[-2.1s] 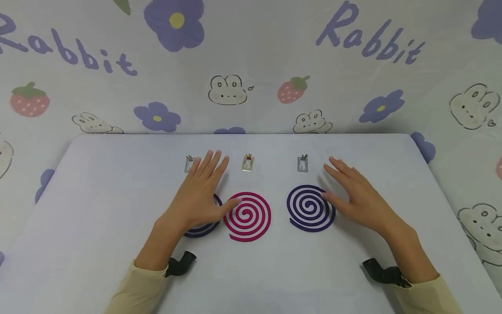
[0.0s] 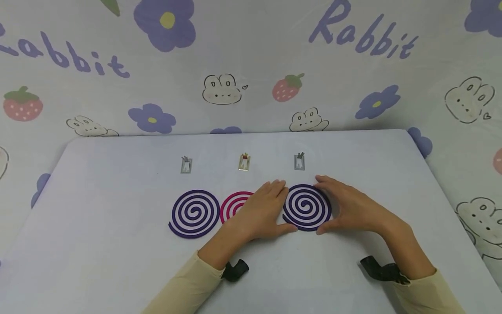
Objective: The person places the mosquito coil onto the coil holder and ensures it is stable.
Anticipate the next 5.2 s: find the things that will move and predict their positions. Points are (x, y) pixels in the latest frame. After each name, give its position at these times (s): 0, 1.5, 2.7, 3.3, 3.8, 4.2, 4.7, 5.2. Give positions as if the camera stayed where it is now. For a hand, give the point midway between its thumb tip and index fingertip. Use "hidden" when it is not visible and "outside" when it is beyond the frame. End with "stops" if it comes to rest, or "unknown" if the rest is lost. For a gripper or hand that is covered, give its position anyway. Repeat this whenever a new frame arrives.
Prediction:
purple mosquito coil: (307, 208) (302, 202) (305, 155) (308, 148) (307, 147) (307, 148) (306, 150) (305, 153)
left hand: (293, 204) (295, 198) (296, 156) (300, 151) (300, 150) (297, 141) stops
right hand: (313, 204) (306, 198) (309, 157) (315, 138) (311, 138) (313, 139) (311, 140) (309, 141)

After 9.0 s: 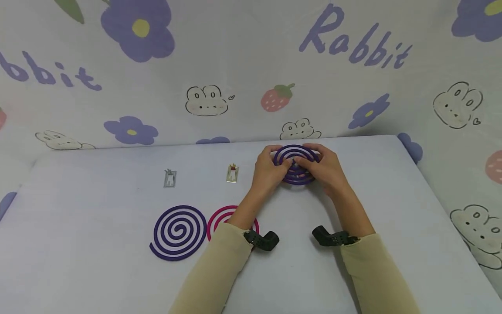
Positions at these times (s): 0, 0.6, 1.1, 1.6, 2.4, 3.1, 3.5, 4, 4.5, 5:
left hand: (288, 154) (288, 153) (284, 155) (271, 162) (246, 196) (234, 224) (229, 228) (230, 227) (230, 227) (234, 223)
right hand: (300, 152) (303, 150) (308, 145) (301, 144) (252, 188) (248, 224) (247, 225) (247, 224) (247, 225) (247, 220)

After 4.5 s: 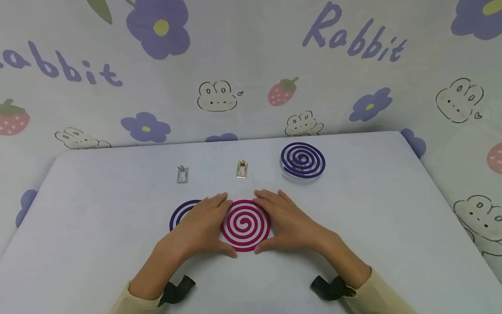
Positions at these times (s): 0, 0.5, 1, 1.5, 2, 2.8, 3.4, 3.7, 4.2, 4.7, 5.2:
pink mosquito coil: (246, 225) (248, 218) (241, 198) (241, 175) (239, 155) (239, 149) (243, 147) (244, 147) (243, 151) (242, 154) (242, 157)
left hand: (241, 221) (245, 217) (240, 199) (240, 175) (237, 159) (235, 154) (238, 151) (234, 145) (233, 146) (235, 147) (238, 151)
right hand: (258, 218) (258, 213) (254, 197) (254, 175) (251, 154) (251, 146) (254, 140) (256, 139) (255, 141) (254, 143) (253, 146)

